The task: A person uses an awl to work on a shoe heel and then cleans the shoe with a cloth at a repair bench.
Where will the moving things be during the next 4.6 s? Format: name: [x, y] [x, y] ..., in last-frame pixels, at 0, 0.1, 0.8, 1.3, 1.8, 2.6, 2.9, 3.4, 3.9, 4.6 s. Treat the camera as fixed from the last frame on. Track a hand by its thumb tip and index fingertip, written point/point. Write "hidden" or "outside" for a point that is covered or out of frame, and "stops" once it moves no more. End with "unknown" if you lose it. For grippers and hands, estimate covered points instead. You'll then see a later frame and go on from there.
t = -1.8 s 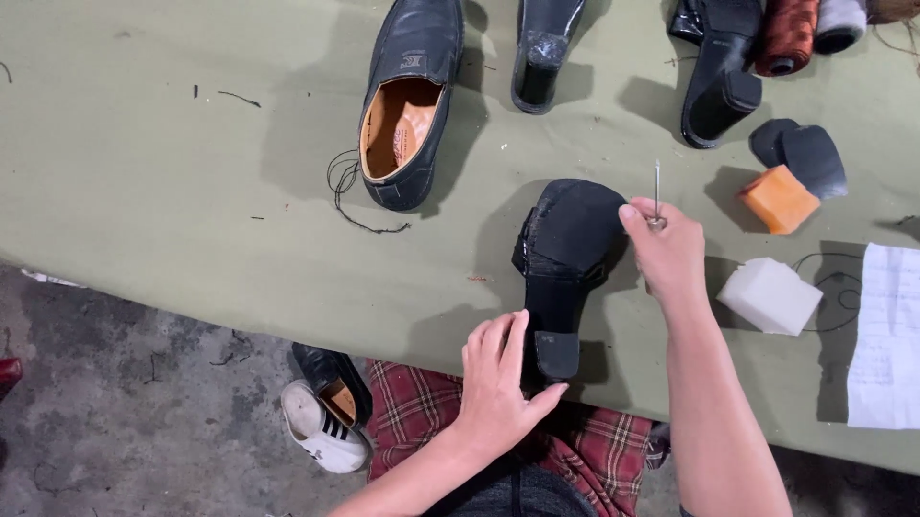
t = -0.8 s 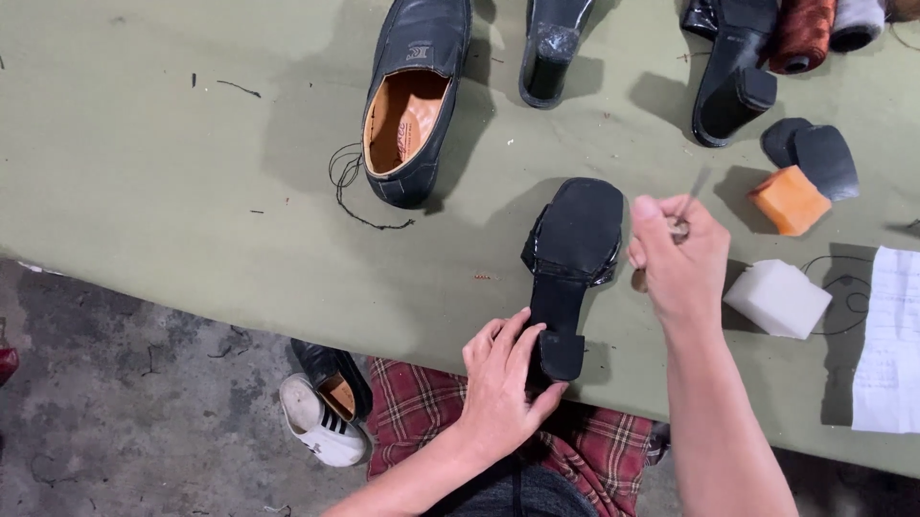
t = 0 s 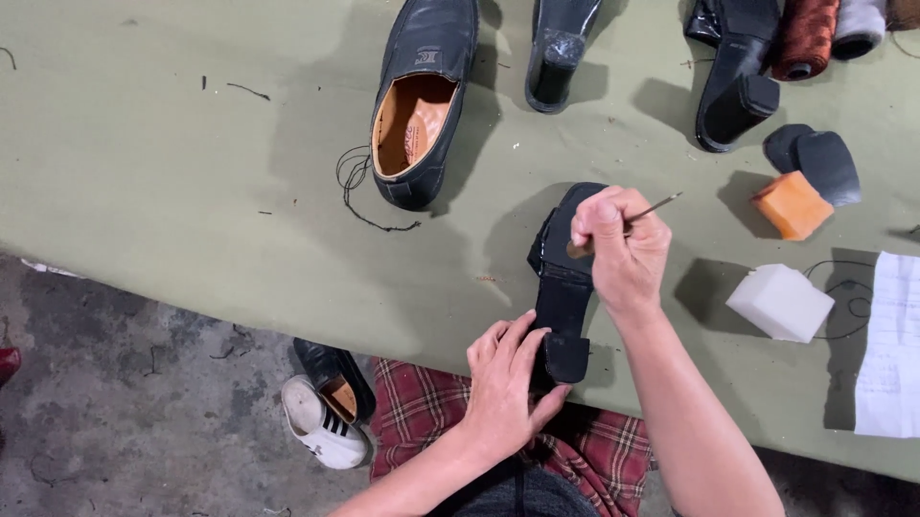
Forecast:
wooden-handled awl: [618, 225] [594, 229] [603, 230] [628, 247] [656, 242] [676, 257] [636, 240] [633, 247] [686, 251] [626, 268]
right hand: [604, 200]/[595, 231] [559, 214]/[571, 235] [573, 224]/[575, 242] [583, 249]/[594, 251] [610, 235]/[621, 243] [635, 233]/[650, 236] [603, 235]/[624, 237] [598, 237]/[614, 239] [659, 239]/[681, 256] [592, 276]/[612, 245]

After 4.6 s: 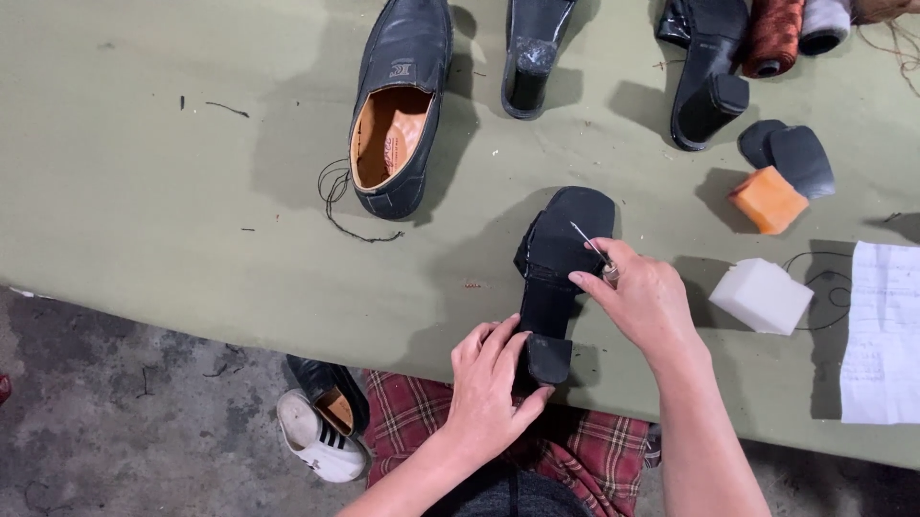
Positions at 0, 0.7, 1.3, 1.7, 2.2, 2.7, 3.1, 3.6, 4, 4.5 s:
wooden-handled awl: [609, 267] [628, 265] [638, 223] [633, 226] [593, 233] [613, 174] [653, 160] [682, 217] [637, 232] [661, 174]
right hand: [576, 276]/[595, 245] [595, 262]/[602, 246] [594, 224]/[593, 191] [601, 208]/[600, 213] [566, 234]/[592, 274] [575, 174]/[590, 174] [623, 163]/[636, 159] [652, 209]/[670, 209] [607, 235]/[619, 239] [618, 179]/[639, 172]

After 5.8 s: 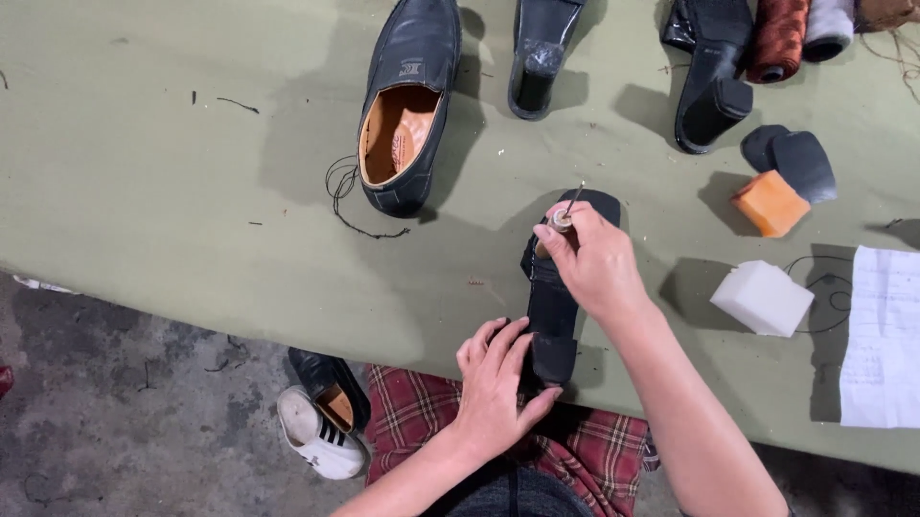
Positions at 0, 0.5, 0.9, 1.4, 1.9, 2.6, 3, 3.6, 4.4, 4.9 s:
wooden-handled awl: [562, 220] [608, 186] [622, 229] [674, 318] [671, 358] [586, 354] [596, 335] [665, 312] [595, 275] [571, 273]
left hand: [557, 385]/[530, 337] [557, 386]/[532, 337] [558, 387]/[535, 338] [556, 387]/[533, 340] [541, 382]/[528, 323] [548, 375]/[523, 325] [548, 377]/[525, 325] [556, 377]/[532, 336] [563, 386]/[548, 354] [565, 385]/[545, 348]
right hand: [543, 229]/[558, 229] [585, 194]/[588, 200] [599, 238]/[604, 253] [654, 316]/[653, 299] [655, 359]/[646, 340] [570, 365]/[557, 350] [576, 342]/[572, 325] [648, 321]/[649, 297] [605, 293]/[606, 269] [587, 290]/[592, 295]

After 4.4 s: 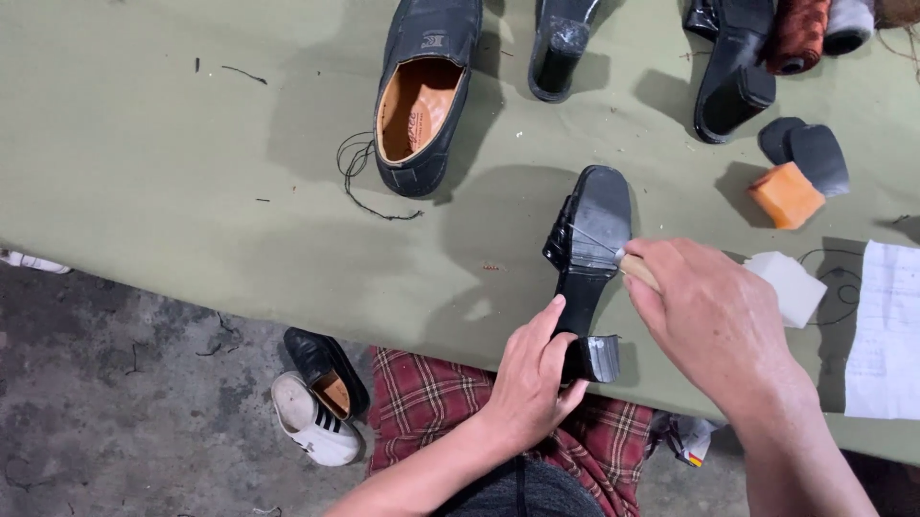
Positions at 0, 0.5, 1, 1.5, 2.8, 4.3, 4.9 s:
wooden-handled awl: [624, 260] [599, 258] [594, 293] [583, 311] [651, 333] [663, 352] [661, 343]
black block-heeled sandal: [584, 279] [581, 277] [578, 279] [576, 278] [566, 267] [571, 267] [575, 271]
left hand: [581, 373]/[570, 340] [583, 372]/[567, 334] [580, 371]/[563, 332] [578, 370]/[558, 326] [559, 367]/[547, 315] [540, 365]/[545, 310] [504, 213]/[539, 207]
right hand: [634, 279]/[635, 254] [616, 275]/[621, 281] [638, 309]/[614, 315] [601, 315]/[612, 342] [655, 351]/[660, 327] [669, 370]/[669, 356] [667, 362]/[668, 341]

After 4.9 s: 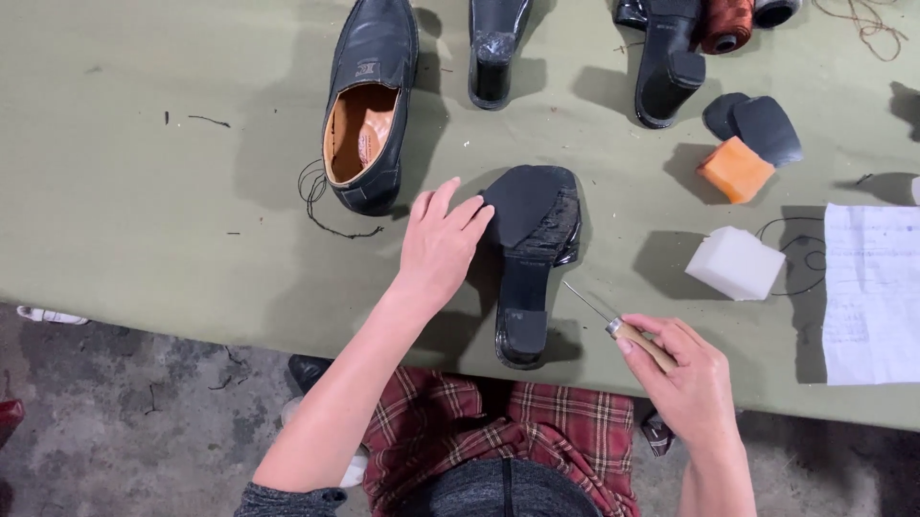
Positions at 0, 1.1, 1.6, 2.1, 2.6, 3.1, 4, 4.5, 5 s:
wooden-handled awl: [617, 327] [641, 321] [642, 324] [642, 274] [622, 221] [599, 204] [601, 214] [607, 226] [623, 255]
black rubber half-sole piece: [520, 204] [542, 202] [544, 203] [547, 197] [551, 199] [537, 197] [543, 203] stops
left hand: [455, 219]/[485, 209] [507, 224]/[523, 227] [493, 232]/[516, 240] [547, 243]/[552, 209] [527, 247]/[539, 206] [517, 247]/[527, 204] [525, 254]/[538, 215] stops
right hand: [623, 346]/[624, 325] [647, 338]/[650, 318] [648, 340]/[652, 320] [651, 289]/[657, 265] [629, 234]/[631, 218] [607, 216]/[611, 196] [608, 227]/[611, 214] [616, 235]/[618, 224] [633, 268]/[635, 259]

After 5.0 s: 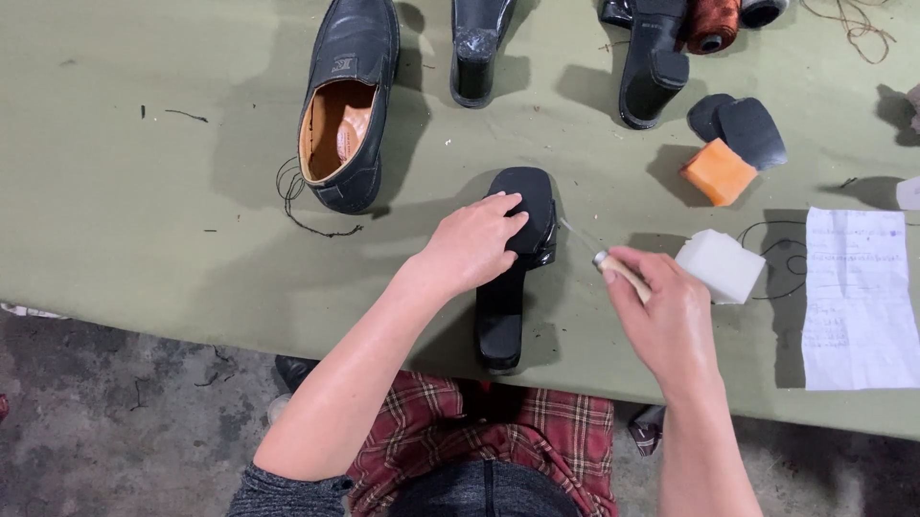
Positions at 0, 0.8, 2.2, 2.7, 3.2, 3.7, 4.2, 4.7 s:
wooden-handled awl: [602, 260] [591, 250] [579, 292] [610, 279] [558, 171] [510, 128] [497, 169] [498, 151]
left hand: [508, 256]/[520, 217] [512, 254]/[520, 220] [513, 256]/[522, 222] [525, 268]/[529, 219] [521, 272]/[543, 242] [568, 282]/[555, 241] [577, 294]/[561, 245] [574, 272]/[553, 243]
right hand: [611, 273]/[614, 264] [599, 261]/[602, 247] [584, 309]/[589, 291] [619, 297]/[621, 273] [579, 191]/[594, 167] [535, 140]/[541, 110] [499, 133]/[502, 79] [505, 123]/[503, 71]

